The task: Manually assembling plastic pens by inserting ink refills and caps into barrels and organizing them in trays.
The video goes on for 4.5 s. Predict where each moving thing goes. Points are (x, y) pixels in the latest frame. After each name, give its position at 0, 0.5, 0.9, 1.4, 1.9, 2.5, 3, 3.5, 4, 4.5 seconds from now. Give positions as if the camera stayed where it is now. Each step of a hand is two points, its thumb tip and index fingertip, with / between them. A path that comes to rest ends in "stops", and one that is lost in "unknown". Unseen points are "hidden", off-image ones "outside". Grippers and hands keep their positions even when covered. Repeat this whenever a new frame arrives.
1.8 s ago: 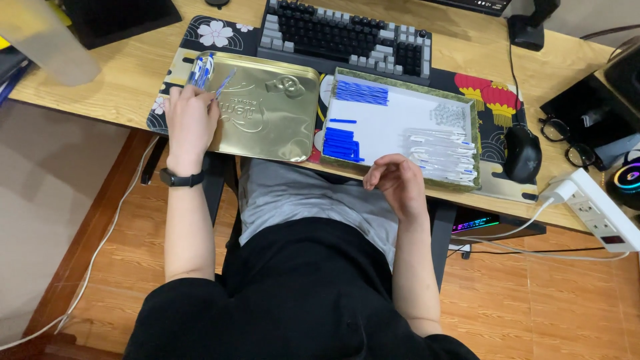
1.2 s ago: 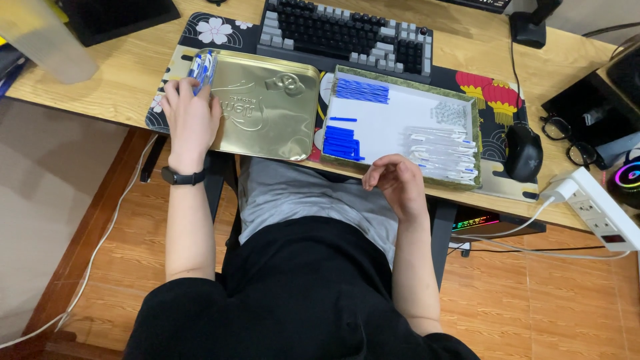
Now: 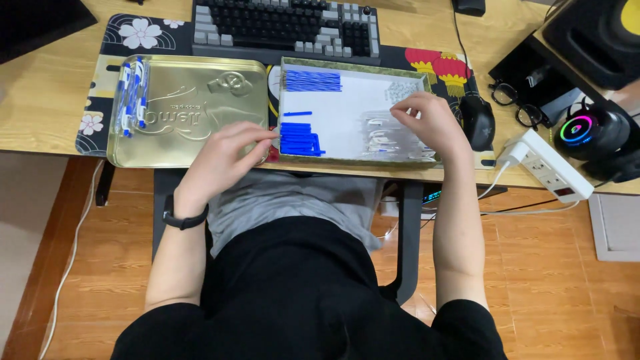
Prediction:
clear pen barrel with white clip: hidden hidden (412, 131) (339, 147) (283, 133) (283, 133) (284, 134) (288, 134) (299, 144) (299, 145)
small metal spring: hidden hidden hidden hidden hidden hidden (387, 92) (358, 100) (327, 141) (324, 141)
left hand: (269, 143)/(278, 141) (261, 139)/(270, 137) (264, 135)/(271, 135) (317, 156)/(321, 139) (280, 139)/(285, 128) (280, 139)/(284, 130) (282, 141)/(286, 130) (282, 141)/(286, 133) (296, 149)/(298, 142) (296, 150)/(300, 142)
right hand: (398, 112)/(393, 109) (416, 122)/(414, 116) (423, 132)/(421, 124) (354, 149)/(350, 143) (384, 106)/(383, 90) (390, 104)/(388, 93) (387, 98)/(387, 96) (365, 107)/(363, 98) (336, 146)/(330, 140) (332, 143)/(327, 140)

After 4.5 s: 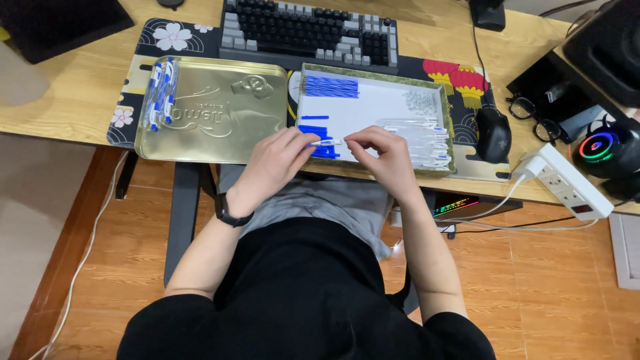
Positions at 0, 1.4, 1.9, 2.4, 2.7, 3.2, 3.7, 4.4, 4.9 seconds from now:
clear pen barrel with white clip: (316, 144) (272, 110) (276, 114) (279, 116) (284, 122) (300, 129) (300, 131) (282, 122) (282, 124)
thin blue ink refill: hidden hidden hidden (332, 94) (346, 99) (355, 121) (348, 127) hidden hidden
left hand: (313, 149)/(317, 141) (272, 121)/(271, 109) (276, 124)/(277, 113) (278, 125)/(280, 114) (283, 129)/(286, 117) (295, 135)/(301, 126) (295, 136)/(300, 127) (282, 127)/(285, 117) (284, 128)/(288, 119)
right hand: (349, 144)/(344, 140) (329, 105)/(330, 104) (336, 92)/(335, 92) (340, 91)/(339, 91) (352, 100)/(352, 95) (364, 123)/(358, 120) (357, 130)/(351, 126) (322, 112)/(319, 110) (329, 117)/(325, 113)

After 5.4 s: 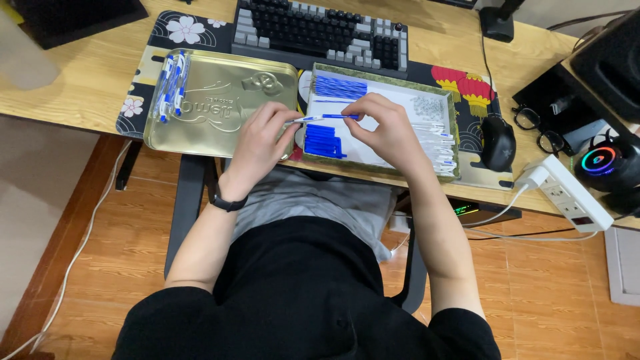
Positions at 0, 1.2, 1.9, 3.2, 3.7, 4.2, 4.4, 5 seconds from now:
clear pen barrel with white clip: (297, 120) (316, 130) (334, 147) (340, 155) (338, 151) (337, 158) (337, 158) (337, 151)
blue plastic pen cap: (340, 116) (344, 130) hidden hidden hidden hidden hidden hidden
left hand: (296, 124)/(301, 116) (307, 131)/(314, 127) (328, 146)/(333, 143) (338, 157)/(343, 154) (329, 150)/(336, 144) (331, 153)/(336, 148) (332, 154)/(335, 149) (331, 152)/(338, 145)
right hand: (348, 120)/(342, 113) (336, 135)/(332, 119) (341, 150)/(339, 115) (342, 156)/(351, 118) (367, 153)/(358, 134) (362, 160)/(342, 154) (362, 160)/(345, 156) (410, 139)/(394, 131)

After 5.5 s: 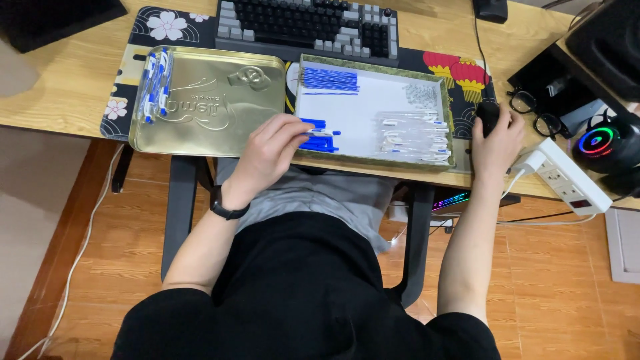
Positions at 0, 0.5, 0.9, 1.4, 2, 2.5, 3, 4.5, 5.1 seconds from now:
clear pen barrel with white clip: (315, 133) (293, 122) (285, 119) (245, 103) (221, 68) (213, 70) (185, 64) (181, 62) (185, 81)
left hand: (306, 137)/(309, 127) (296, 135)/(294, 99) (295, 131)/(288, 102) (256, 105)/(254, 88) (223, 75)/(220, 53) (209, 75)/(216, 74) (180, 69)/(184, 75) (179, 68)/(184, 67) (287, 115)/(294, 95)

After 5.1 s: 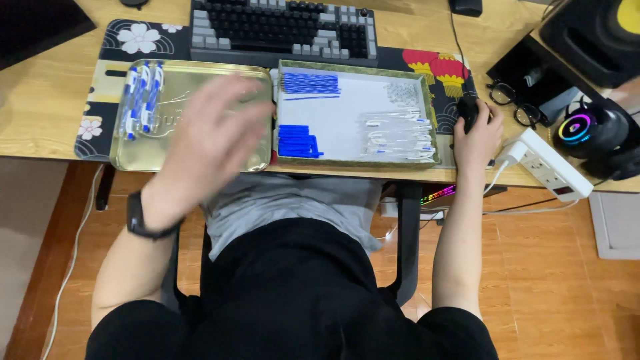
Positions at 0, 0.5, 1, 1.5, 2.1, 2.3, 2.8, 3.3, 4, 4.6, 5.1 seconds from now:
clear pen barrel with white clip: hidden hidden hidden hidden hidden hidden (411, 157) (413, 156) (351, 167) (310, 148) (310, 149)
left hand: (264, 125)/(269, 104) outside outside (305, 354)/(324, 349) (305, 186)/(320, 181) (302, 174)/(317, 170) (297, 169)/(314, 165) (297, 167)/(313, 164) (334, 179)/(342, 161) (301, 162)/(306, 149) (298, 162)/(305, 148)
right hand: (462, 120)/(477, 102) (460, 119)/(481, 100) (461, 97)/(456, 85) (409, 120)/(404, 114) (415, 117)/(413, 112) (425, 117)/(424, 113) (423, 154)/(421, 144) (427, 150)/(425, 142) (367, 161)/(361, 158) (398, 91)/(400, 100) (388, 95)/(389, 94)

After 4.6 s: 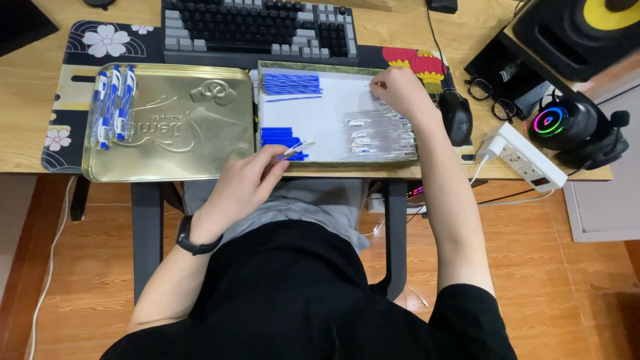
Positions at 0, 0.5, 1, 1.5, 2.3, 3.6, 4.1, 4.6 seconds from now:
clear pen barrel with white clip: (293, 150) (293, 152) (281, 147) (281, 148) (275, 143) (248, 129) (248, 134) (255, 134)
small metal spring: hidden (366, 90) (333, 111) (306, 144) hidden hidden hidden hidden
thin blue ink refill: (293, 98) (293, 98) (293, 98) (293, 98) (293, 98) hidden (329, 103) (305, 126)
left hand: (285, 165)/(289, 152) (281, 166)/(287, 151) (275, 156)/(287, 141) (274, 155)/(289, 143) (272, 150)/(281, 136) (247, 140)/(252, 124) (248, 141)/(256, 126) (250, 142)/(260, 128)
right hand: (378, 89)/(381, 98) (369, 93)/(370, 92) (337, 116)/(333, 111) (312, 146)/(308, 143) (307, 126)/(303, 119) (300, 88)/(298, 90) (335, 106)/(331, 104) (320, 125)/(315, 123)

